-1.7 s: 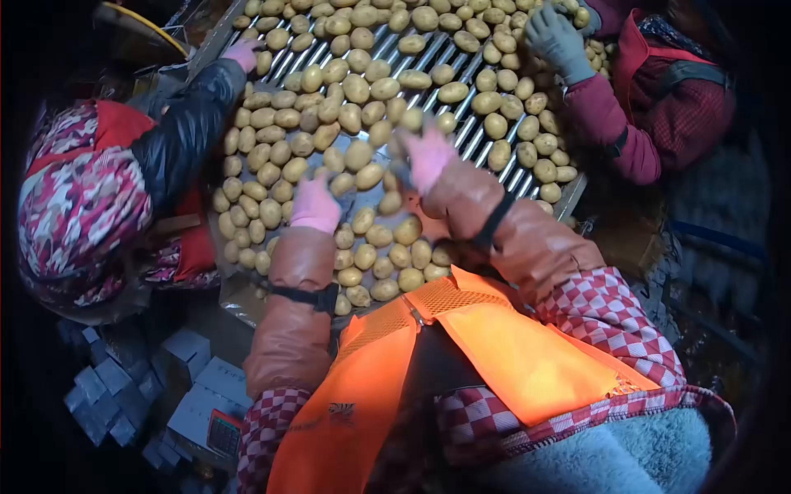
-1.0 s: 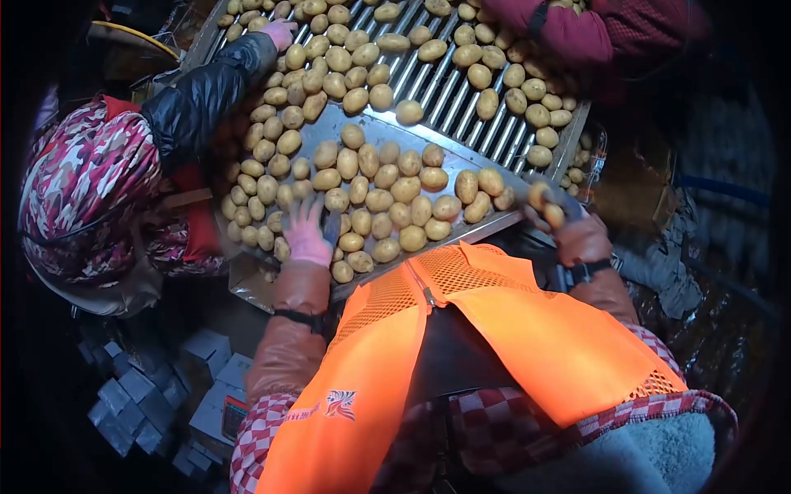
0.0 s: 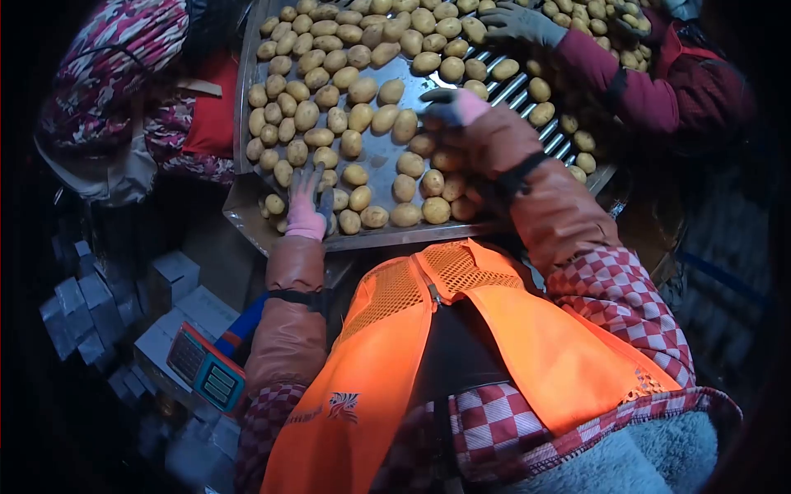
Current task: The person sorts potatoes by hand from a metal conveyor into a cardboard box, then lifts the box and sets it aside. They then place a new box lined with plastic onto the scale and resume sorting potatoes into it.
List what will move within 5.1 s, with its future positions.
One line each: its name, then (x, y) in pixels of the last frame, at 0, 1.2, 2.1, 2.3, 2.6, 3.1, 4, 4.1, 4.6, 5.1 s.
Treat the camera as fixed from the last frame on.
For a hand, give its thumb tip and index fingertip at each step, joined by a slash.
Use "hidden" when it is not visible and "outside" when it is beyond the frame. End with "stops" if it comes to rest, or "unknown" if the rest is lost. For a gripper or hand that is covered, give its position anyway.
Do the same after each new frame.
left hand: (324, 193)/(321, 166) (462, 203)/(465, 169) (374, 93)/(355, 71) (357, 166)/(352, 138) (384, 202)/(378, 177) (314, 189)/(303, 173) (313, 271)/(301, 263) (314, 265)/(297, 254) (315, 212)/(309, 201) (332, 247)/(321, 233)
right hand: (435, 115)/(427, 105) (583, 238)/(592, 223) (461, 166)/(459, 127) (501, 167)/(511, 131) (457, 195)/(463, 156) (407, 91)/(393, 62) (431, 152)/(426, 115) (427, 172)/(428, 134) (419, 172)/(423, 140) (419, 173)/(423, 141)

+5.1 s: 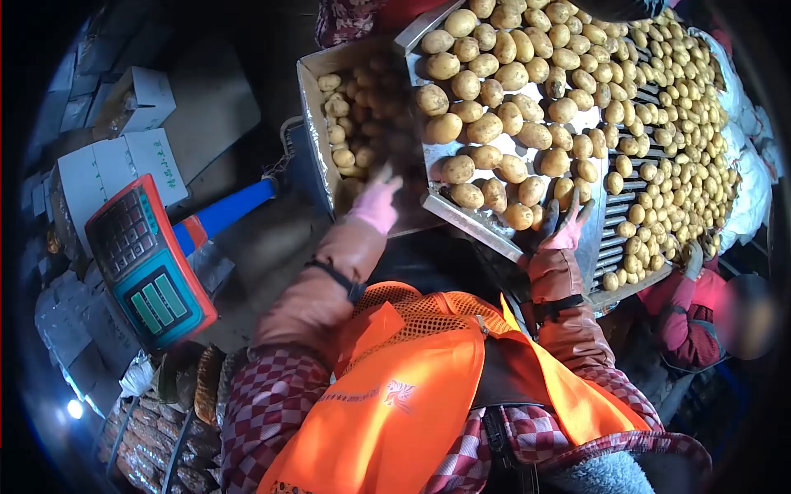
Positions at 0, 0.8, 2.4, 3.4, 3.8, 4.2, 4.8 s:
plastic-lined cardboard box: (365, 138) (362, 154) (351, 155) stops
left hand: (398, 194)/(392, 170) (314, 197)/(306, 199) (310, 221)/(323, 216) (418, 159)/(426, 137) (351, 182)/(331, 167) (415, 158)/(440, 137) (304, 214)/(285, 197)
right hand: (552, 204)/(578, 187) (553, 202)/(577, 187) (401, 243)/(388, 209) (574, 200)/(588, 179) (562, 199)/(573, 175) (560, 219)/(576, 197) (446, 268)/(450, 257)

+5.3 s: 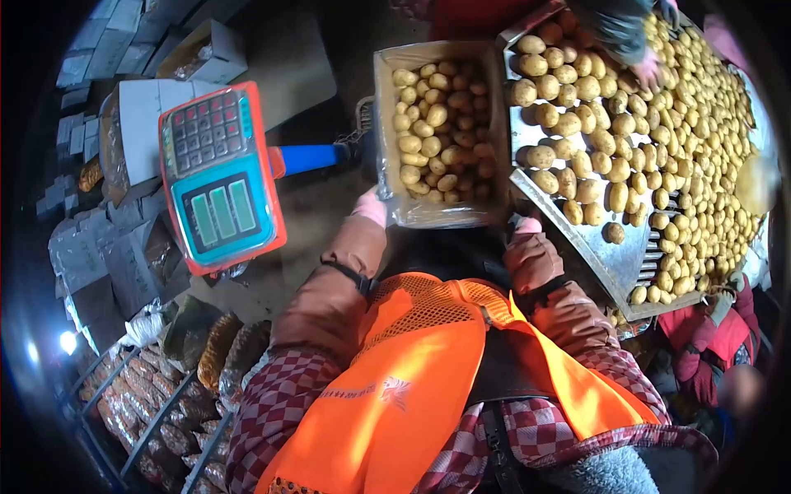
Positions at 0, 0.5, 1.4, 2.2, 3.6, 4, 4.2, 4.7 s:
plastic-lined cardboard box: (440, 133) (439, 121) (440, 121) (441, 140) (370, 141) stops
plastic-lined cardboard box: hidden hidden hidden (221, 206) (221, 206) (157, 252) (164, 255) (284, 258)
left hand: (398, 193)/(394, 181) (472, 119)/(470, 112) (478, 190)/(485, 169) (404, 248)/(398, 237) (189, 297)/(191, 297) (185, 273)/(185, 269) (193, 281)/(192, 276) (274, 301)/(273, 293)
right hand: (509, 216)/(509, 213) (461, 224)/(456, 212) (492, 222)/(494, 207) (527, 244)/(526, 246) (268, 231)/(270, 220) (304, 324)/(313, 316) (299, 329)/(307, 320) (404, 369)/(412, 363)

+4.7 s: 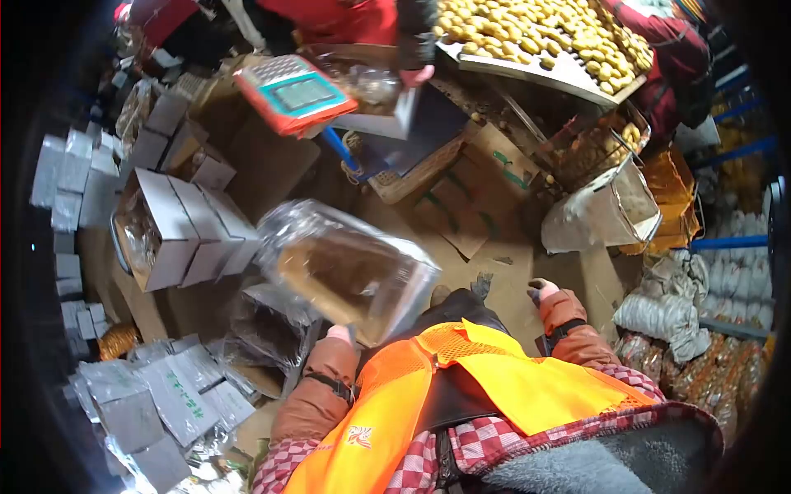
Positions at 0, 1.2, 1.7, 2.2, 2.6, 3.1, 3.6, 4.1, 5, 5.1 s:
plastic-lined cardboard box: (346, 272) (413, 85) (404, 43) stops
pair of yellow potatoes: hidden hidden hidden hidden hidden hidden (539, 36) (575, 36) hidden hidden
left hand: (354, 326)/(350, 325) (410, 112)/(406, 116) (507, 34)/(501, 24) (486, 36)/(485, 32) (466, 7)/(464, 6) (470, 12)/(463, 12) (486, 32)/(483, 30) (523, 6)/(513, 3) (490, 39)/(481, 29) (490, 36)/(479, 28)
right hand: (525, 292)/(526, 285) (580, 124)/(576, 117) (558, 67)/(552, 63) (546, 17)/(549, 9) (528, 46)/(519, 39) (544, 42)/(537, 39) (538, 40)/(530, 31) (575, 27)/(562, 29) (555, 31)/(557, 20) (544, 44)/(544, 27)

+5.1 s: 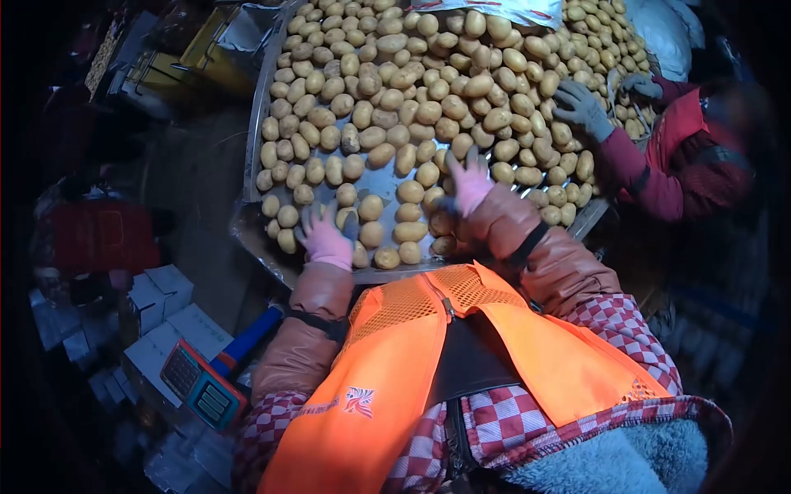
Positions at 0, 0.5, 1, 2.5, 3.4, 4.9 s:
plastic-lined cardboard box: (263, 238) (263, 238) (263, 238) (263, 238) (263, 238) (284, 255)
left hand: (352, 218)/(337, 200) (360, 178)/(364, 149) (312, 134)/(307, 113) (396, 222)/(398, 197) (404, 242)/(404, 211) (299, 293)/(285, 293)
right hand: (447, 194)/(451, 153) (438, 149)/(437, 130) (424, 205)/(408, 194) (552, 222)/(549, 214) (431, 227)/(437, 183) (382, 218)/(366, 168)

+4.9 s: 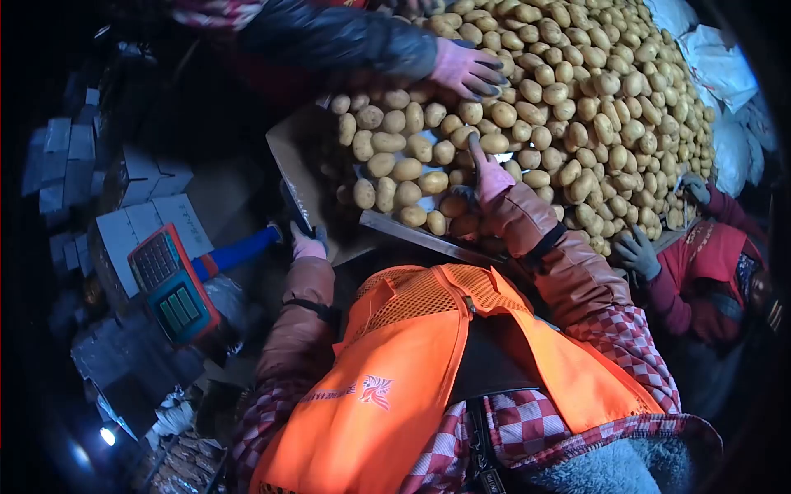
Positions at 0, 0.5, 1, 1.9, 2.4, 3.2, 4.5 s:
plastic-lined cardboard box: (319, 179) (327, 186) (325, 186) (271, 188) (329, 192) (322, 186) (322, 186)
left hand: (318, 224)/(301, 218) (326, 243)/(319, 242) (322, 246)/(314, 247) (378, 98)/(367, 66) (365, 260)/(356, 247) (236, 176)/(287, 197) (456, 167)/(470, 139)
right hand: (460, 186)/(468, 132) (383, 204)/(367, 176) (405, 183)/(406, 143) (449, 187)/(440, 166) (467, 198)/(458, 175) (483, 210)/(478, 189) (607, 154)/(615, 138)

